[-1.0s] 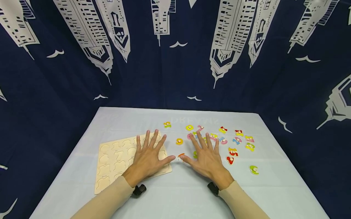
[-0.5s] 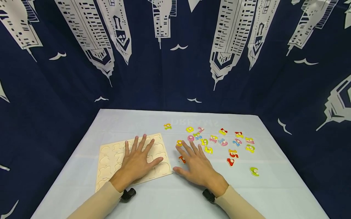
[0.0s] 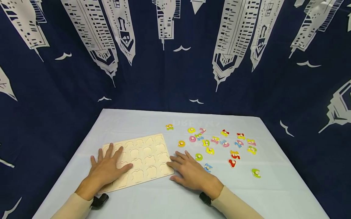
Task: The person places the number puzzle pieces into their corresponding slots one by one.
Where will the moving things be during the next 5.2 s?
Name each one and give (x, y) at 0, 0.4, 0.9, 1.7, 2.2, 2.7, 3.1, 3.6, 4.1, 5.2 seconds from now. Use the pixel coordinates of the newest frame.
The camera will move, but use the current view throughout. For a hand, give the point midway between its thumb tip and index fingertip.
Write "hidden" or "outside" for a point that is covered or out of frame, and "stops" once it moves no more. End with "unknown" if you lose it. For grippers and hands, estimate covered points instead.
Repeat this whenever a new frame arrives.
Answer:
wooden puzzle board: (136, 162) (137, 163) (148, 160) (160, 160) stops
pink number 0 piece: (192, 139) (192, 139) (192, 139) (192, 139) (192, 139) (192, 139) (193, 139) (194, 139) (181, 136) (139, 142)
left hand: (132, 156) (131, 158) (142, 155) (152, 157) (146, 160) (145, 160) (142, 166) (141, 168) stops
right hand: (173, 171) (177, 174) (185, 177) (197, 180) (197, 178) (200, 144) (197, 139) (198, 138) (185, 135) (142, 142)

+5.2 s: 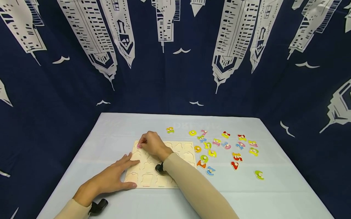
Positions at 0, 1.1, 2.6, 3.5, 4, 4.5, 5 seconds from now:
orange-red number 1 piece: (202, 164) (202, 164) (202, 164) (202, 164) (201, 164) (201, 163) (192, 152)
right hand: (143, 145) (147, 145) (198, 159) (213, 166) (205, 164) (204, 162) (191, 156)

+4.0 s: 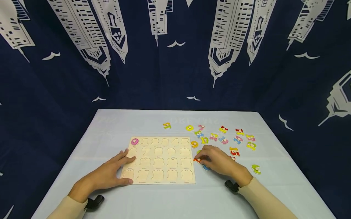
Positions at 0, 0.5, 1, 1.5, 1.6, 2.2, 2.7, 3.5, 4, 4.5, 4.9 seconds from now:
orange-red number 1 piece: (197, 160) (197, 159) (188, 148) (168, 145) (161, 144) (148, 143) (147, 142) stops
right hand: (201, 160) (200, 158) (187, 152) (168, 147) (162, 145) (148, 142) (150, 142) (152, 142) (174, 145) (196, 154) (208, 168)

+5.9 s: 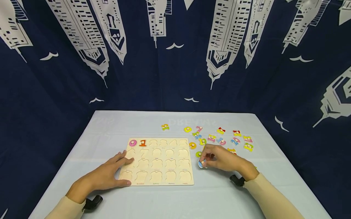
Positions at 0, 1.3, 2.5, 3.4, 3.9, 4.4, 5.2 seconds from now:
blue number 2 piece: (201, 164) (163, 149) (153, 143) stops
right hand: (206, 165) (166, 149) (157, 143) (161, 146) (171, 150) (191, 155) (255, 171)

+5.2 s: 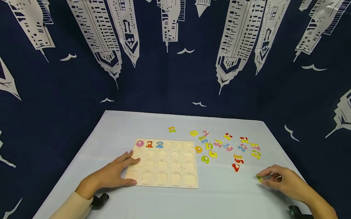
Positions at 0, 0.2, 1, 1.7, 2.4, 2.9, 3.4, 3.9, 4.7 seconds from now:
green number 3 piece: (260, 178) (260, 177) (259, 176) (240, 162) (200, 152) (179, 148) (172, 145) stops
right hand: (263, 178) (264, 182) (261, 175) (242, 164) (203, 155) (181, 149) (174, 145) stops

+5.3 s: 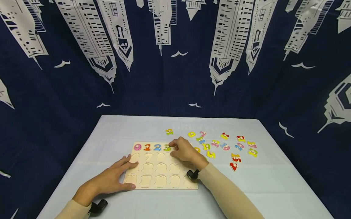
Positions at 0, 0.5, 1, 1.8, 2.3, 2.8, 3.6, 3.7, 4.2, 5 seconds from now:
red number 4 piece: (233, 166) (233, 166) (233, 167) (232, 169) (222, 164) (201, 161) (180, 154) (179, 152) (177, 149) (176, 148)
right hand: (174, 150) (182, 154) (213, 157) (235, 169) (226, 166) (206, 163) (183, 153) (182, 152) (181, 149) (180, 148)

